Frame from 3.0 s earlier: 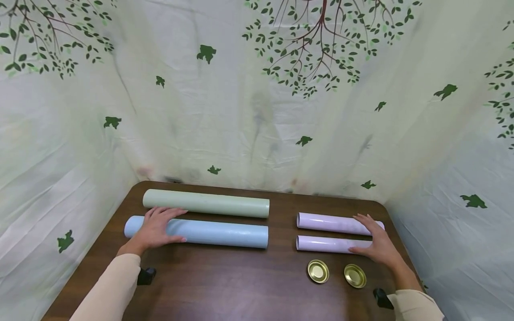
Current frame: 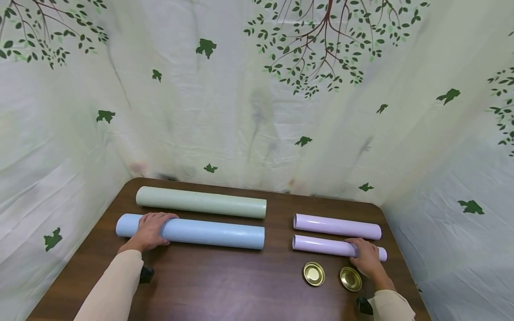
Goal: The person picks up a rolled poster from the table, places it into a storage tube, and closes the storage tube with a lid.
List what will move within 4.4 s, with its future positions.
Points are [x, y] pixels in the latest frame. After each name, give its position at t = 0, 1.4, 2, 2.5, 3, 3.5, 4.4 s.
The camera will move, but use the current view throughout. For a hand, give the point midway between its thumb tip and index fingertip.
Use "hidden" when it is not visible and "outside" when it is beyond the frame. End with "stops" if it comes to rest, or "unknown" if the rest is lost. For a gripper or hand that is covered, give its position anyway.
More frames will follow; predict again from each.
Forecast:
rolled lavender poster: [339, 247] [343, 246] [346, 245] [344, 243] [341, 239] [338, 237] [321, 237]
right hand: [341, 250] [345, 248] [347, 248] [346, 244] [344, 241] [340, 239] [324, 238]

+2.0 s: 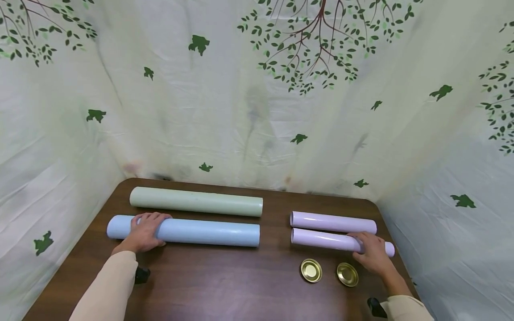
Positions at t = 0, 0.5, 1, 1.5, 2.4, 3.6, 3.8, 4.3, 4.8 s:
rolled lavender poster: [342, 242] [340, 239] [338, 236] [334, 233] [318, 234] [302, 233] [300, 233] [292, 232] [280, 232]
right hand: [344, 244] [342, 240] [340, 238] [336, 236] [320, 235] [305, 235] [303, 235] [295, 235] [283, 234]

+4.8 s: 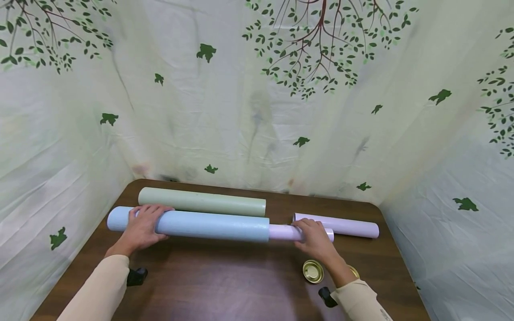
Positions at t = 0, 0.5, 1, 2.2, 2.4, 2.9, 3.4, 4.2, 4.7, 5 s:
right hand: [285, 234] [275, 231] [268, 230] [262, 230] [262, 229] [276, 228] [297, 230] [298, 234] stops

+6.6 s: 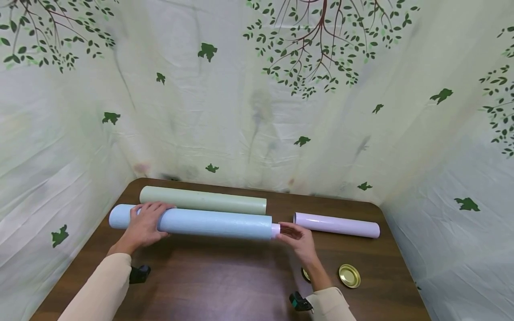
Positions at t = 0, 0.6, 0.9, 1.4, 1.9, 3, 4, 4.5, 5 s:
right hand: [272, 230] [266, 229] [264, 229] [263, 229] [263, 229] [286, 233] [307, 256] [302, 264] [301, 268]

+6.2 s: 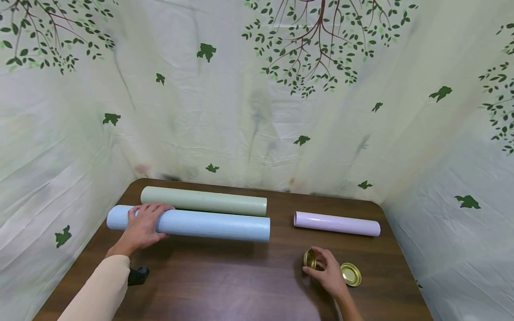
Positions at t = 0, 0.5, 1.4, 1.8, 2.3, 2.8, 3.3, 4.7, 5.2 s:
round gold lid: [310, 260] [304, 251] [288, 236] [283, 234] [277, 231] stops
right hand: [300, 257] [296, 249] [280, 236] [275, 235] [269, 231] stops

